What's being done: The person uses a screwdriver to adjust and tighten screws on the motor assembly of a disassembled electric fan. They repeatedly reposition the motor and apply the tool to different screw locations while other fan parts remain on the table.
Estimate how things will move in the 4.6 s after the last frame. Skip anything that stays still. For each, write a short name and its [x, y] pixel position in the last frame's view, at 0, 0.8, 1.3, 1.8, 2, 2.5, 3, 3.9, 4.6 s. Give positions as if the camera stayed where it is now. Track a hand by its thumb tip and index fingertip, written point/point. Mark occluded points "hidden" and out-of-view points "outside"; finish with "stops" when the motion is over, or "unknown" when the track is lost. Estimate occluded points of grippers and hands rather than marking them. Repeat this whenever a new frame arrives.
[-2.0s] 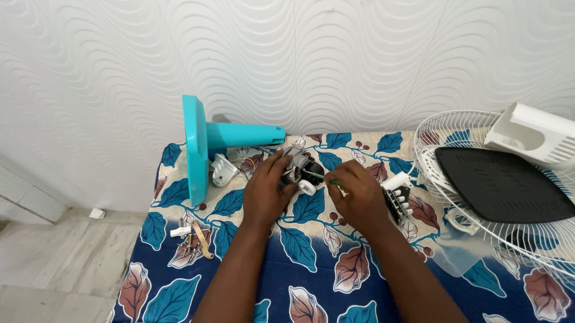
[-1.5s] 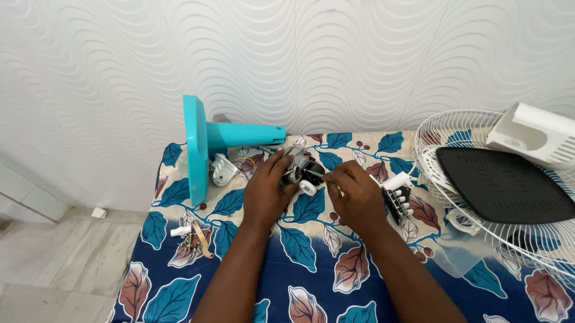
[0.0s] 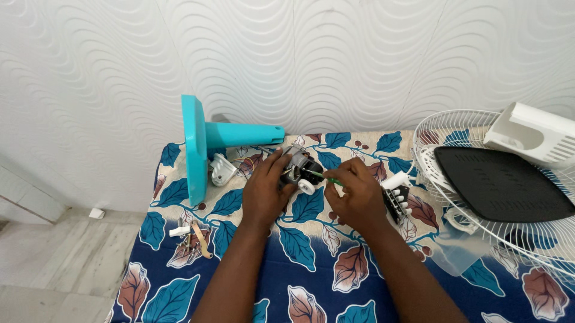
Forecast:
right hand: [328, 186]/[326, 177] [326, 184]/[324, 174] [323, 186]/[320, 177] [321, 187]/[321, 177] [322, 186]/[321, 177] [323, 187]/[323, 177] [316, 184]/[317, 177] [315, 181]/[322, 178] [315, 178]/[322, 183]

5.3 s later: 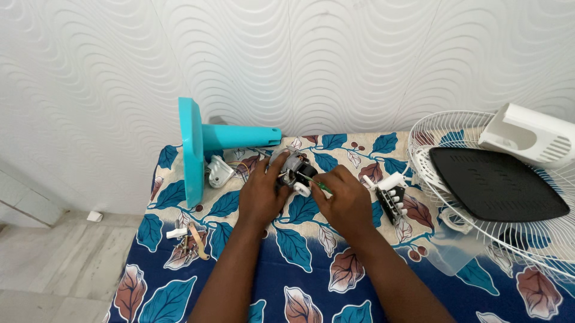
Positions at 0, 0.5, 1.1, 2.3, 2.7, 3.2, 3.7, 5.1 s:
green-handled screwdriver: [321, 185] [320, 186] [323, 185] [324, 176] [332, 174] [325, 181] stops
right hand: [312, 185]/[316, 178] [310, 184]/[314, 178] [311, 180]/[313, 181] [302, 188]/[321, 186] [317, 170]/[329, 178] [319, 183]/[321, 177] stops

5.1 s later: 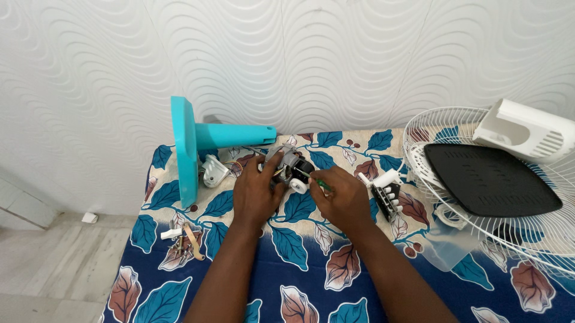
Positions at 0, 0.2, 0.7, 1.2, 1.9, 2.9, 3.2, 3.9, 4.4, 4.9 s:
green-handled screwdriver: [319, 181] [319, 181] [319, 181] [329, 166] [338, 162] [327, 168] [325, 172] [322, 170] stops
left hand: [283, 185]/[279, 152] [283, 186]/[279, 152] [283, 185]/[281, 152] [282, 187]/[272, 152] [266, 170]/[266, 156] [263, 161]/[260, 149] [262, 160]/[250, 146] [259, 175]/[254, 175] [208, 210]/[206, 205] [193, 223]/[181, 226]
right hand: [311, 182]/[314, 176] [310, 182]/[313, 175] [310, 181]/[310, 180] [307, 172]/[322, 172] [316, 167]/[329, 171] [317, 179]/[322, 184] [315, 180]/[321, 189] [310, 167]/[320, 188] stops

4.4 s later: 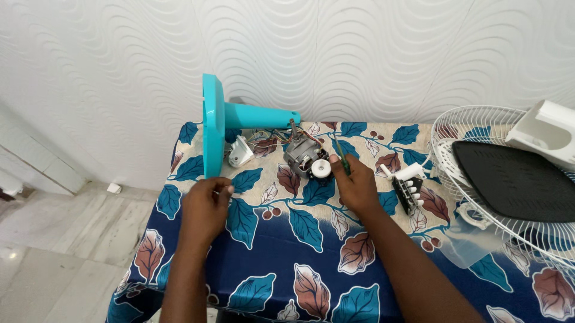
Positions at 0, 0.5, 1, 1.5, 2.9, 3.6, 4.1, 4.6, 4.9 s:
curved brass link arm: [216, 216] [216, 216] [230, 201] [312, 162] [315, 167] [315, 167] [316, 168] [303, 166] [303, 167]
left hand: [230, 189]/[228, 184] [214, 199]/[202, 201] [227, 180]/[230, 189] [295, 163]/[297, 149] [300, 169]/[304, 167] [301, 171]/[302, 169] [303, 172]/[304, 169] [305, 174]/[304, 161] [288, 159]/[293, 160]
right hand: [333, 157]/[339, 177] [331, 156]/[339, 178] [334, 155]/[340, 177] [344, 154]/[345, 172] [318, 180]/[322, 161] [318, 180]/[322, 162] [323, 173]/[323, 161] [331, 168]/[329, 173] [327, 168]/[324, 175]

